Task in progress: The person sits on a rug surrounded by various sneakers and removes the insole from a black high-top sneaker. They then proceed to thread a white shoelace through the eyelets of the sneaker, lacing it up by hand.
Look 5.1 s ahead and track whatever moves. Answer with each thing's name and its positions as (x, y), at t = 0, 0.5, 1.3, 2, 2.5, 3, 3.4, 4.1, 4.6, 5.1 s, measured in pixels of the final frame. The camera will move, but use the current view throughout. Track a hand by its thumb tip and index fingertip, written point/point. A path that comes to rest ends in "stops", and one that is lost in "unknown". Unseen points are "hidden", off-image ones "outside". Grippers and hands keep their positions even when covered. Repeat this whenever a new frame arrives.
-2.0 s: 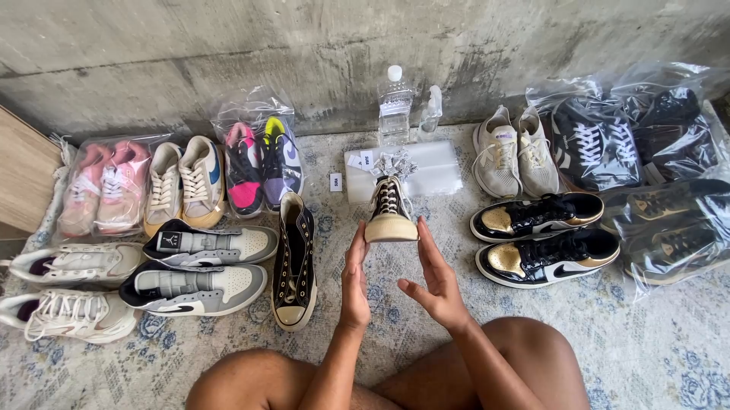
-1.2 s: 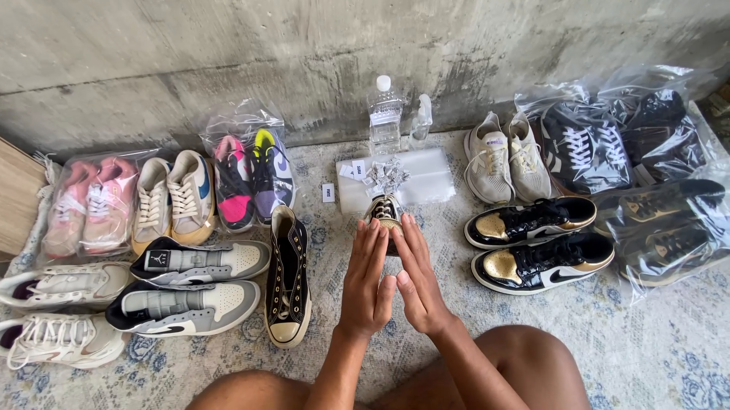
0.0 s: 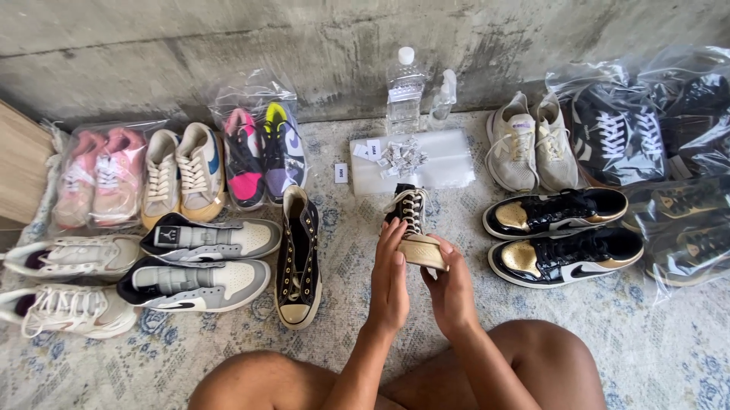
black high-top sneaker with laces: (413, 228) (426, 275) (413, 264) (409, 266) (400, 260) (479, 229) (473, 227) (482, 231) (470, 228) (471, 237)
black high-top sneaker without laces: (299, 259) (299, 259) (309, 242) (311, 246) (281, 217) (298, 214) (311, 219) (326, 224) (350, 225) (370, 225)
left hand: (398, 257)/(405, 225) (405, 263)/(410, 249) (331, 262)/(289, 253) (336, 268)/(289, 254) (331, 258)/(279, 224) (343, 254)/(299, 222) (351, 261)/(305, 228) (361, 264)/(315, 232) (382, 264)/(339, 234) (392, 266)/(351, 233)
right hand: (448, 249)/(426, 238) (409, 266)/(395, 285) (379, 292)/(418, 263) (381, 292)/(417, 261) (361, 284)/(403, 257) (437, 246)/(484, 226) (440, 249)/(485, 228) (448, 252)/(495, 238) (431, 260)/(446, 240) (385, 262)/(390, 250)

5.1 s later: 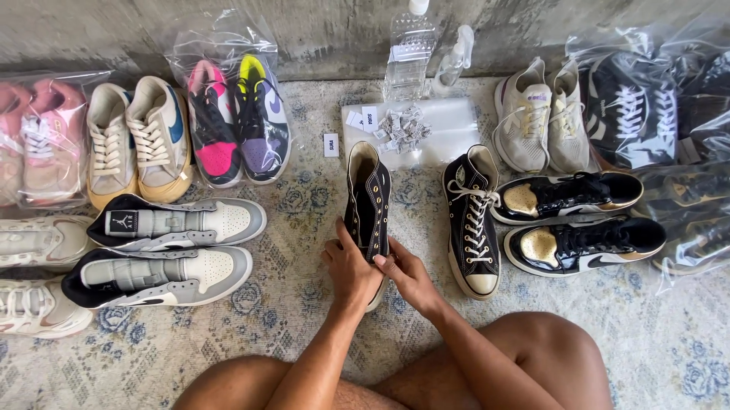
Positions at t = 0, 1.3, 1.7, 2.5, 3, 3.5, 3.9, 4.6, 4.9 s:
white shoelace: hidden (376, 233) (375, 234) (375, 229) (369, 238) (373, 231) (412, 205) (481, 225) (426, 224)
left hand: (388, 259)/(340, 221) (351, 233)/(350, 224) (352, 231)/(348, 226) (359, 232)/(356, 228) (359, 234)/(355, 231) (359, 234)/(355, 231) (357, 233)/(354, 229) (355, 233)/(351, 231) (354, 230)/(347, 229)
right hand: (382, 258)/(385, 240) (408, 224)/(403, 240) (400, 223)/(401, 220) (375, 236)/(382, 217) (375, 247)/(379, 243) (381, 240)/(379, 237) (423, 209)/(424, 200) (530, 226)/(542, 213) (445, 211)/(447, 203)

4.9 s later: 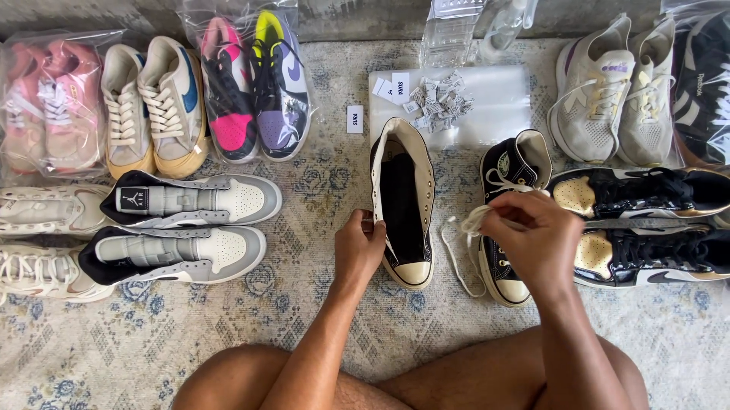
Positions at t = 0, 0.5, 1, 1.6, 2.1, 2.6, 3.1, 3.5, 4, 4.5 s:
black high-top sneaker without laces: (403, 205) (404, 206) (405, 208) (398, 216) (395, 219) (394, 240) (390, 239) (387, 234) stops
white shoelace: (465, 239) (455, 280) stops
left hand: (380, 222)/(373, 218) (378, 226)/(375, 240) (381, 227)/(376, 238) (378, 215)/(367, 216) (362, 202)/(361, 200) (364, 220)/(366, 226) (364, 213)/(369, 205) (355, 218)/(361, 200) (358, 217)/(365, 195) (361, 217)/(368, 197)
right hand: (490, 217)/(494, 207) (449, 252)/(458, 242) (423, 220)/(426, 226) (432, 208)/(426, 231) (429, 211)/(422, 236) (426, 233)/(433, 251) (396, 239)/(389, 225) (392, 264)/(392, 241) (392, 269)/(394, 241) (398, 288)/(390, 246)

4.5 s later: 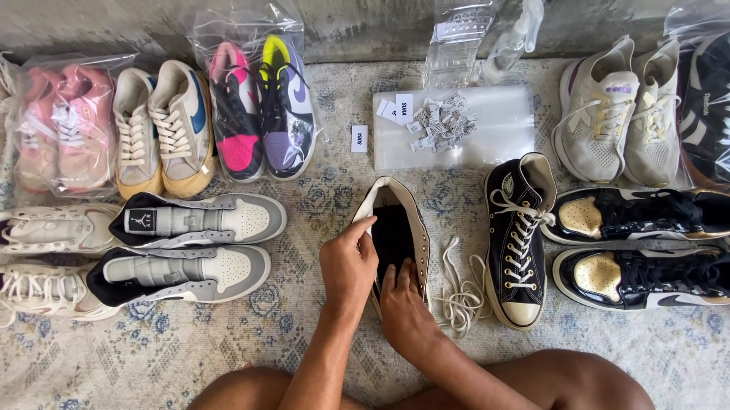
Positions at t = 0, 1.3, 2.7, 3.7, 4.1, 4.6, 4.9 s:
left hand: (364, 237)/(370, 218) (403, 269)/(407, 230) (445, 307)/(407, 330) (362, 273)/(356, 282) (360, 270)/(352, 283) (372, 268)/(369, 270) (370, 270)/(369, 269)
right hand: (403, 307)/(394, 264) (415, 224)/(423, 244) (424, 229)/(427, 249) (352, 352)/(374, 285) (352, 336)/(399, 319) (402, 254)/(392, 230) (396, 243)/(393, 202)

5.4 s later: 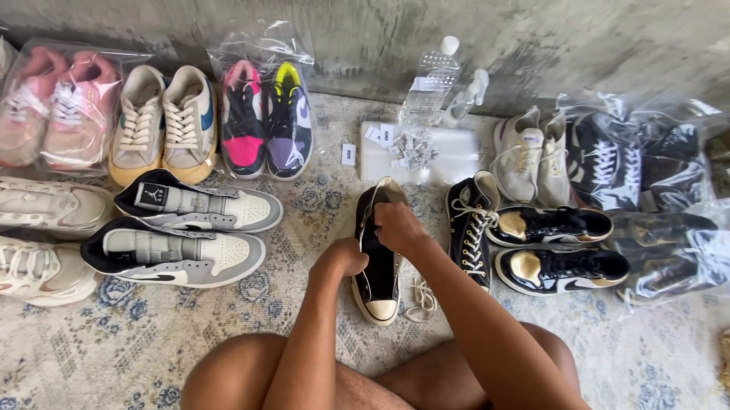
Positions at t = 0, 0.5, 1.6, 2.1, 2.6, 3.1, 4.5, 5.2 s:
black high-top sneaker without laces: (380, 253) (389, 253) (384, 258) (383, 254) (394, 274) (379, 257) (373, 254) (385, 238)
small white packet: hidden hidden hidden hidden (407, 256) (415, 190) hidden hidden
left hand: (366, 264)/(354, 255) (340, 288)/(358, 247) (379, 262)/(377, 278) (380, 259)/(380, 272) (405, 262)/(407, 252) (367, 277)/(349, 273) (351, 260)/(346, 264) (361, 249)/(364, 251)
right hand: (377, 228)/(381, 224) (416, 331)/(416, 340) (386, 366)/(390, 321) (387, 366)/(385, 320) (409, 264)/(405, 255) (416, 195)/(418, 192) (398, 262)/(394, 267) (401, 264)/(406, 240)

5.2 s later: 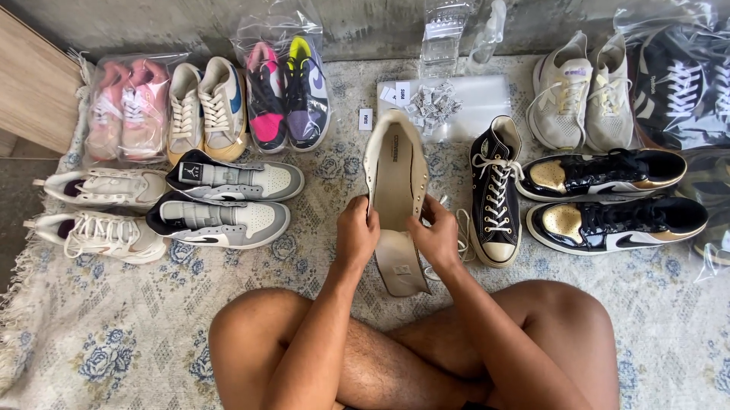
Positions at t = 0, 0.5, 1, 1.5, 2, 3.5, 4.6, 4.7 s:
black high-top sneaker without laces: (396, 197) (417, 183) (423, 190) (399, 191) (396, 176) (429, 174) (400, 213) (401, 213)
left hand: (368, 208)/(371, 210) (379, 207)/(383, 191) (385, 207)/(384, 217) (386, 208)/(380, 204) (391, 213)/(395, 225) (424, 225)/(395, 181) (405, 253)/(367, 228) (405, 250)/(373, 222)
right hand: (410, 221)/(420, 197) (426, 209)/(428, 219) (428, 212)/(424, 218) (411, 220)/(435, 184) (403, 229)/(440, 170) (424, 207)/(428, 195) (409, 240)/(432, 209) (410, 242)/(432, 206)

